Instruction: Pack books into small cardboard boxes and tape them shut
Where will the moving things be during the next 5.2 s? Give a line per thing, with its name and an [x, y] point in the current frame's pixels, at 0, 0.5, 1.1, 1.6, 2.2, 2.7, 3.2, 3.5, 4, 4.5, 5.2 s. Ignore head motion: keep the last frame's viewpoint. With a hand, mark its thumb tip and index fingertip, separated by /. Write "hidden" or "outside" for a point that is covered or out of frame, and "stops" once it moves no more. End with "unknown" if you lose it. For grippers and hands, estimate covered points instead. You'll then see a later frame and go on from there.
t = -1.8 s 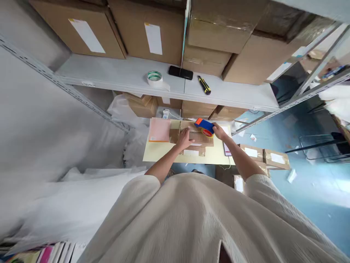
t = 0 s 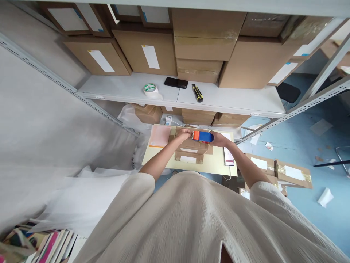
blue and orange tape dispenser: [203, 137] [193, 132] [193, 132] [193, 133] [195, 133] [198, 133] [218, 136] [231, 139] [235, 142] [222, 142] [215, 141]
left hand: [193, 135]/[192, 134] [184, 131]/[182, 131] [170, 133]/[167, 133] [175, 137]/[173, 135] [181, 136]/[183, 129] [187, 143]/[186, 128] stops
right hand: [208, 145]/[208, 138] [200, 143]/[202, 135] [202, 140]/[205, 133] [203, 142]/[205, 134] [204, 141]/[206, 135] [205, 142]/[207, 135] [226, 145]/[226, 139] [240, 148]/[237, 142] [243, 150]/[239, 143] [228, 149]/[224, 143] [215, 148]/[214, 141]

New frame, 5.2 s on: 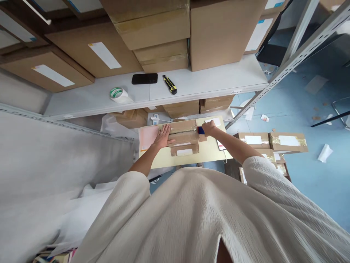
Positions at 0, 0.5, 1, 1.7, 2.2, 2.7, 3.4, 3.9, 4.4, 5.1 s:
small cardboard box: [183, 137] [184, 137] [183, 136] [182, 138] [181, 136] [178, 126] [178, 136] [178, 134] [176, 136] [174, 138]
blue and orange tape dispenser: [201, 131] [207, 130] [210, 137] [210, 141] [208, 148] stops
left hand: [174, 138]/[170, 125] [175, 139]/[170, 125] [175, 139]/[170, 125] [176, 139]/[171, 127] [168, 129]/[163, 124] [162, 127]/[155, 119] [161, 136]/[161, 135] [161, 130]/[158, 128] [149, 139]/[158, 138] [165, 142]/[168, 135]
right hand: [205, 137]/[203, 130] [209, 137]/[210, 130] [210, 140]/[212, 140] [206, 143]/[207, 144] [193, 125]/[197, 124] [195, 121]/[198, 119] [198, 130]/[196, 133] [196, 123]/[193, 123] [201, 130]/[196, 132] [186, 131]/[185, 131]

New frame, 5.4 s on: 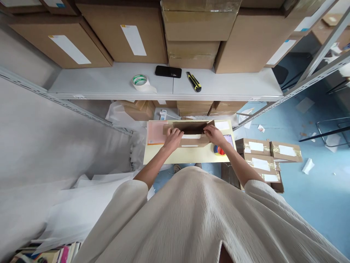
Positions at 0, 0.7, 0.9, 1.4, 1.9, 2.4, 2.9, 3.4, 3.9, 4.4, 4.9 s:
pink book in foam wrap: [156, 132] [156, 132] [156, 132] [156, 132] [158, 131] [159, 132] [158, 131] [150, 125] [194, 120] [191, 130] [193, 131]
left hand: [179, 139]/[184, 135] [182, 153]/[179, 141] [182, 153]/[177, 139] [175, 146]/[174, 138] [153, 137]/[148, 136] [155, 139]/[149, 137] [155, 138]/[150, 135] [144, 132]/[137, 130] [181, 123]/[177, 117] [182, 131]/[181, 127] [182, 136]/[181, 132]
right hand: [205, 131]/[202, 131] [204, 140]/[201, 122] [202, 141]/[199, 120] [203, 146]/[198, 124] [204, 146]/[199, 125] [204, 146]/[199, 125] [204, 146]/[198, 125] [203, 145]/[198, 125] [207, 141]/[206, 123] [211, 142]/[211, 124] [208, 137]/[205, 131]

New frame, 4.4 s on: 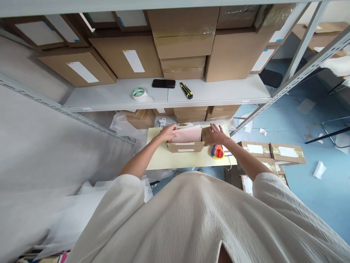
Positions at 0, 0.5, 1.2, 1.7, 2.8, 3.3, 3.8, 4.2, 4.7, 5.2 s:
small cardboard box: [186, 141] [185, 141] [183, 140] [184, 138] [183, 139] [183, 139] [184, 139] [178, 136] stops
left hand: [178, 136]/[176, 131] [177, 140]/[176, 136] [172, 136]/[173, 130] [168, 138]/[159, 128] [176, 147]/[175, 143] [174, 139]/[170, 134] [181, 146]/[183, 138] [177, 144]/[178, 134] stops
right hand: [207, 145]/[206, 128] [203, 140]/[200, 135] [204, 136]/[199, 127] [201, 132]/[197, 123] [193, 131]/[194, 125] [194, 129]/[199, 128] [197, 139]/[195, 136] [199, 138]/[198, 134] [211, 153]/[215, 156] [214, 153]/[214, 155]

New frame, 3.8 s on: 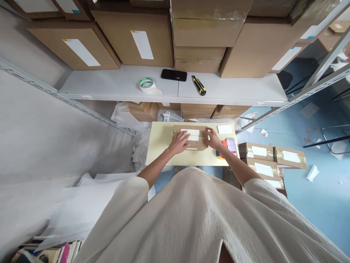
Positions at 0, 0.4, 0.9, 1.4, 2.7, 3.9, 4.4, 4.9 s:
small cardboard box: [191, 137] [185, 133] [183, 132] [183, 133] [185, 136] stops
blue and orange tape dispenser: [221, 149] [221, 149] [222, 149] [222, 149] [196, 128] [201, 128] [190, 125] [195, 126]
left hand: [187, 144]/[190, 136] [184, 142]/[184, 132] [181, 140]/[181, 130] [181, 141]/[181, 131] [180, 138]/[182, 134] [193, 125]/[188, 120] [177, 123]/[168, 119] [160, 129]/[153, 125]
right hand: [204, 138]/[202, 135] [207, 138]/[206, 133] [217, 153]/[219, 156] [219, 153]/[219, 155] [198, 128]/[200, 127] [200, 136]/[205, 129] [193, 133]/[196, 126] [195, 135]/[198, 128]

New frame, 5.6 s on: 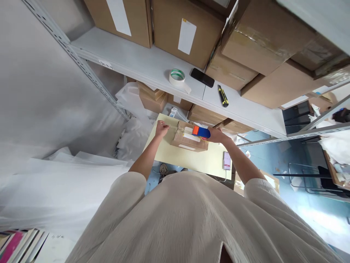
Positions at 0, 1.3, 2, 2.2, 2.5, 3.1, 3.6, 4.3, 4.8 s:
blue and orange tape dispenser: [201, 132] [202, 132] [203, 136] [207, 137] [222, 141] [219, 144] [209, 142] [211, 143] [217, 148]
left hand: [170, 127]/[165, 123] [185, 137]/[187, 123] [185, 141]/[186, 125] [185, 142]/[185, 125] [184, 141]/[184, 125] [182, 141]/[183, 125] [181, 142]/[183, 126] [183, 142]/[185, 126] [184, 142]/[185, 126]
right hand: [205, 139]/[207, 134] [203, 139]/[206, 133] [208, 143]/[208, 136] [212, 145]/[211, 137] [227, 148]/[227, 143] [226, 151]/[222, 144] [216, 148]/[212, 142] [212, 150]/[214, 145] [221, 149]/[220, 151]

